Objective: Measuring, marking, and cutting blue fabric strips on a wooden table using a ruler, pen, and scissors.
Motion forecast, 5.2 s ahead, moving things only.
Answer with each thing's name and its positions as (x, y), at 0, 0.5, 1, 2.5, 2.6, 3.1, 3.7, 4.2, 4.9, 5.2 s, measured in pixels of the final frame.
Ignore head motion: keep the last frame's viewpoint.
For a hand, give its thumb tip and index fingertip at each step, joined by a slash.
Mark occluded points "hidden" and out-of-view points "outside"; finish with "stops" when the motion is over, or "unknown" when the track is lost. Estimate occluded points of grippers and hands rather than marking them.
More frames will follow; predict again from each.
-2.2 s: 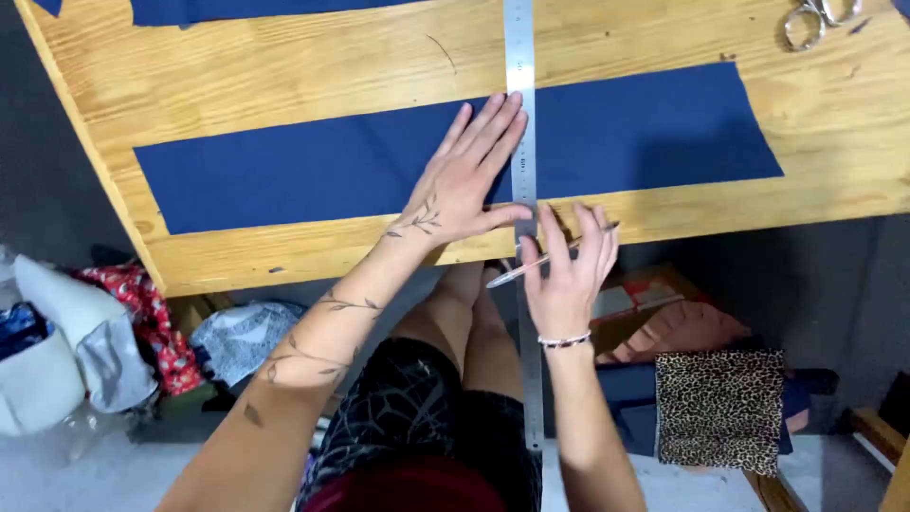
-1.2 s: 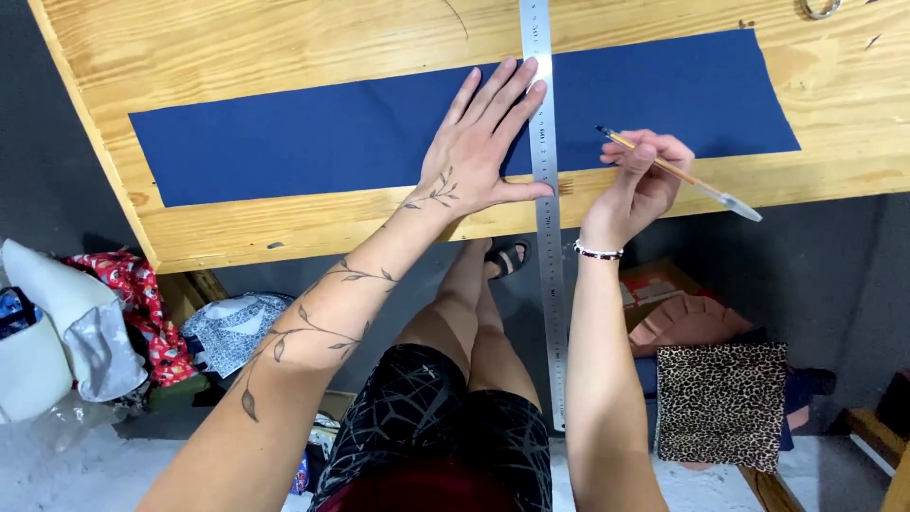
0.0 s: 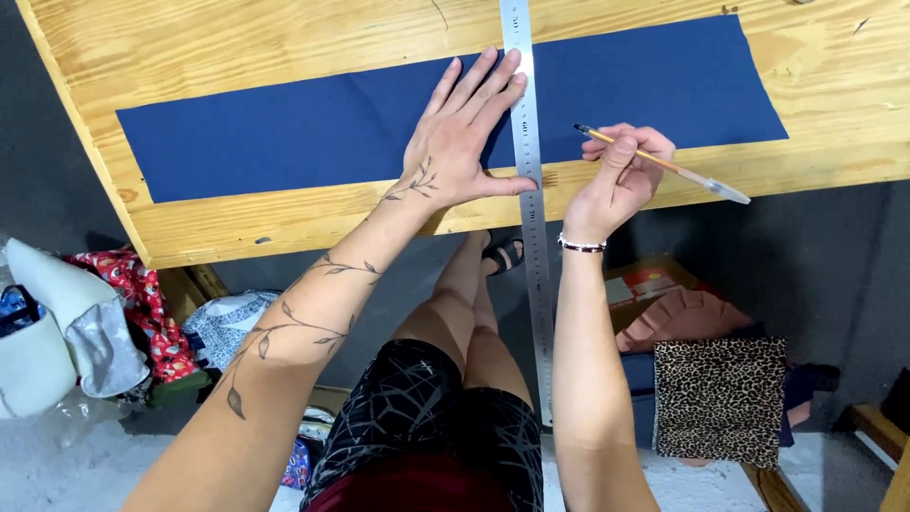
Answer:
long steel ruler: (530, 192) (532, 193) (533, 196) (520, 183) (519, 181) (519, 184) (524, 181) outside outside outside
orange ballpoint pen: (663, 164) (664, 163) (663, 163) (568, 147) (557, 129) (559, 134) (589, 210) (706, 205) (867, 23) hidden
left hand: (543, 189)/(526, 74) (543, 189)/(526, 76) (544, 189)/(527, 76) (542, 189)/(522, 73) (543, 186)/(520, 73) (543, 188)/(521, 75) (501, 136)/(485, 85) (479, 296)/(487, 295) (296, 174)/(290, 161) (218, 174)/(141, 216)
right hand: (631, 138)/(619, 137) (632, 140)/(623, 138) (631, 139)/(620, 138) (543, 124)/(540, 128) (537, 101)/(531, 97) (542, 97)/(529, 98) (521, 245)/(565, 258) (628, 215)/(669, 250) (800, 76)/(827, 110) (759, 47)/(783, 78)

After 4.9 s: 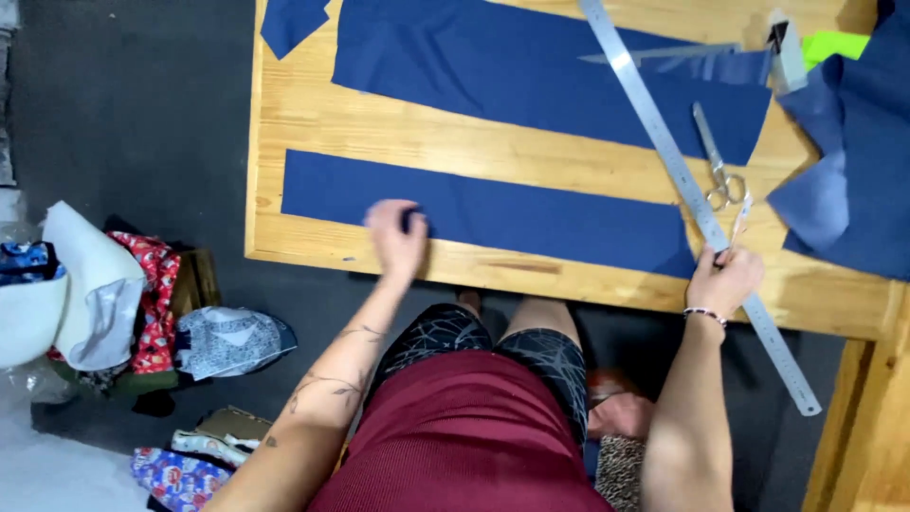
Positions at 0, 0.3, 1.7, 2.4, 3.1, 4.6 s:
long steel ruler: (685, 185) (693, 156) (712, 203) stops
orange ballpoint pen: (738, 228) hidden (655, 151) stops
narrow blue fabric strip: (483, 212) (483, 212) (559, 226) stops
left hand: (415, 217)/(415, 208) (341, 202)/(279, 213) (518, 256)/(539, 217) (540, 252)/(546, 215) stops
right hand: (710, 245)/(721, 266) (688, 224)/(698, 243) (569, 242)/(572, 230) (561, 247)/(569, 204) (560, 241)/(568, 198) (555, 244)/(569, 195)

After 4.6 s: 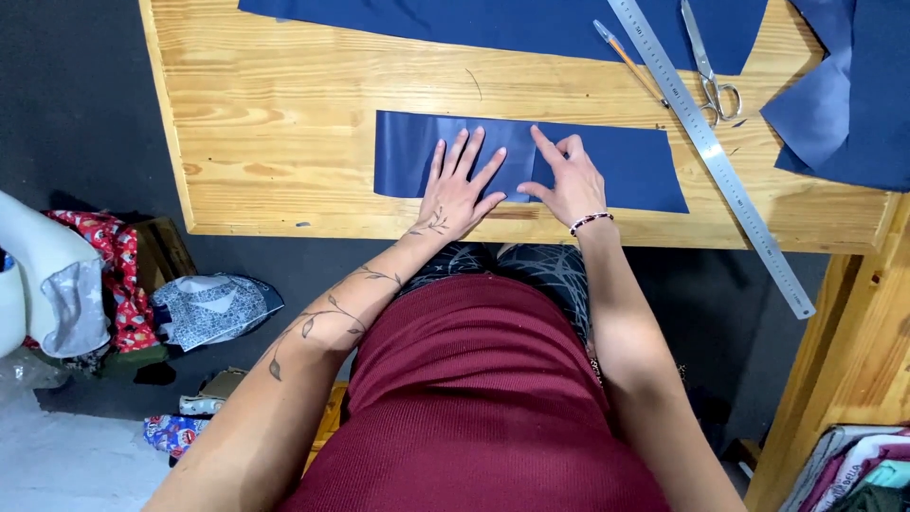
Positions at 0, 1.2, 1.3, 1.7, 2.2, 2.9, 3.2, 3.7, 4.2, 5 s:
left hand: (506, 193)/(507, 150) (411, 163)/(393, 115) (414, 163)/(393, 114) (418, 168)/(394, 114) (418, 168)/(394, 116) (417, 168)/(394, 117) (418, 168)/(397, 118) (413, 168)/(400, 120) (411, 165)/(396, 118) (382, 158)/(388, 119)
right hand: (520, 187)/(532, 128) (521, 187)/(535, 130) (520, 187)/(536, 130) (513, 197)/(529, 138) (523, 198)/(533, 137) (529, 177)/(545, 164) (527, 184)/(539, 172) (530, 185)/(543, 179) (528, 179)/(545, 183) (533, 180)/(538, 141)

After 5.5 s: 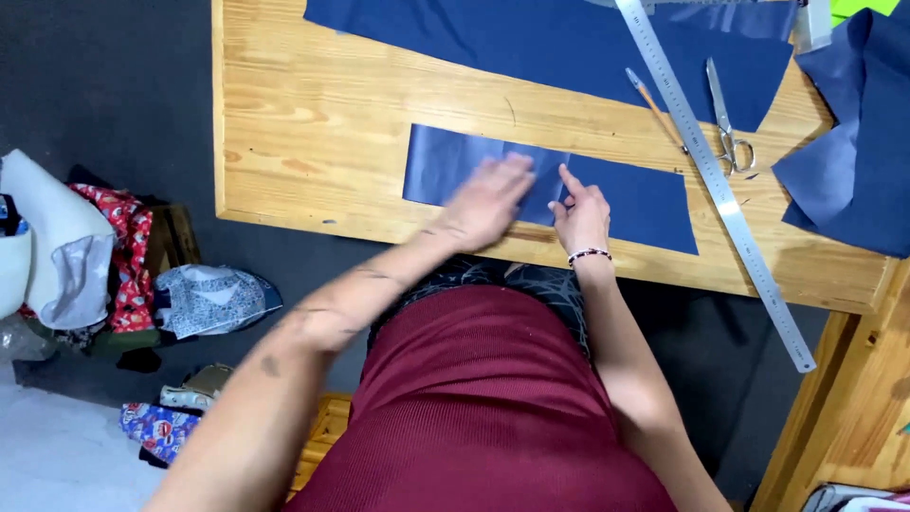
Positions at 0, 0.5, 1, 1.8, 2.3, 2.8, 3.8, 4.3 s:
translucent plastic pin box: (815, 28) (815, 28) (815, 28) (815, 28) (815, 28) (815, 28) (807, 9) (566, 172)
translucent box cover with black label: (810, 7) (810, 7) (810, 7) (810, 7) (810, 7) (810, 7) outside (586, 169)
left hand: (520, 209)/(537, 179) (465, 197)/(461, 155) (421, 184)/(425, 139) (415, 190)/(407, 107) (415, 189)/(411, 119) (440, 187)/(445, 134) (545, 200)/(551, 184) (565, 199)/(565, 157)
right hand: (554, 206)/(564, 169) (555, 208)/(563, 171) (555, 207)/(566, 170) (419, 186)/(403, 168) (470, 204)/(472, 157) (536, 212)/(548, 170) (778, 39)/outside (562, 191)/(578, 159)

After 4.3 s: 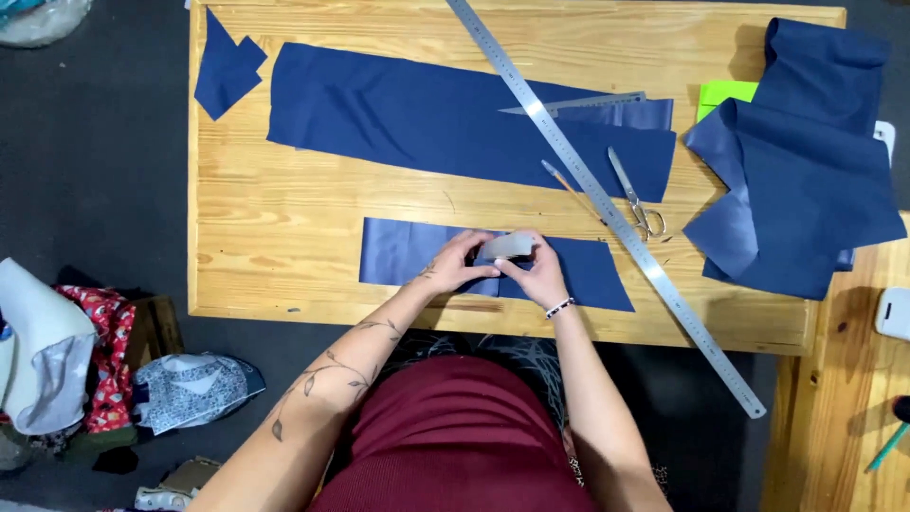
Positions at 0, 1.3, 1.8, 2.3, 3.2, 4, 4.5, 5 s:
translucent plastic pin box: (499, 249) (496, 246) (490, 243) (482, 237) (473, 186) stops
translucent box cover with black label: (518, 245) (546, 191) stops
left hand: (500, 273)/(497, 236) (489, 264)/(488, 243) (491, 260)/(478, 239) (487, 248)/(479, 226) (489, 276)/(496, 253) (491, 277)/(496, 252) (491, 275)/(498, 253) (482, 266)/(497, 254)
right hand: (498, 266)/(508, 237) (517, 226)/(523, 221) (522, 241)/(520, 230) (507, 248)/(508, 232) (532, 218)/(531, 214) (543, 215)/(545, 216) (498, 283)/(499, 278) (497, 281)/(501, 278)

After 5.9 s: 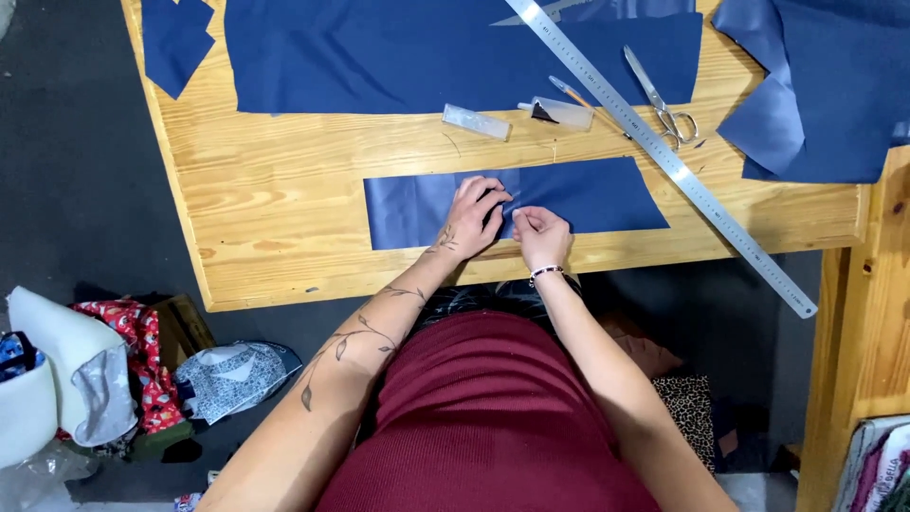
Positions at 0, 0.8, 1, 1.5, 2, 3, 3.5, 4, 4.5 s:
translucent plastic pin box: (476, 122) (476, 122) (476, 122) (484, 127) (482, 128) (485, 136) (486, 132) (500, 143) (510, 141)
translucent box cover with black label: (562, 114) (562, 114) (562, 114) (562, 114) (562, 114) (562, 114) (552, 97) (543, 124) (532, 138)
left hand: (499, 206)/(510, 201) (507, 213)/(514, 205) (507, 214)/(514, 198) (484, 149)/(490, 127) (477, 140)/(484, 116) (491, 149)/(485, 122) (493, 144)/(484, 117) (509, 162)/(506, 127) (523, 157)/(524, 122)
right hand: (514, 217)/(516, 213) (514, 224)/(534, 225) (542, 183)/(555, 181) (548, 160)/(556, 163) (540, 150)/(552, 152) (511, 134)/(501, 128) (539, 126)/(562, 102) (517, 156)/(540, 129) (511, 161)/(524, 140)

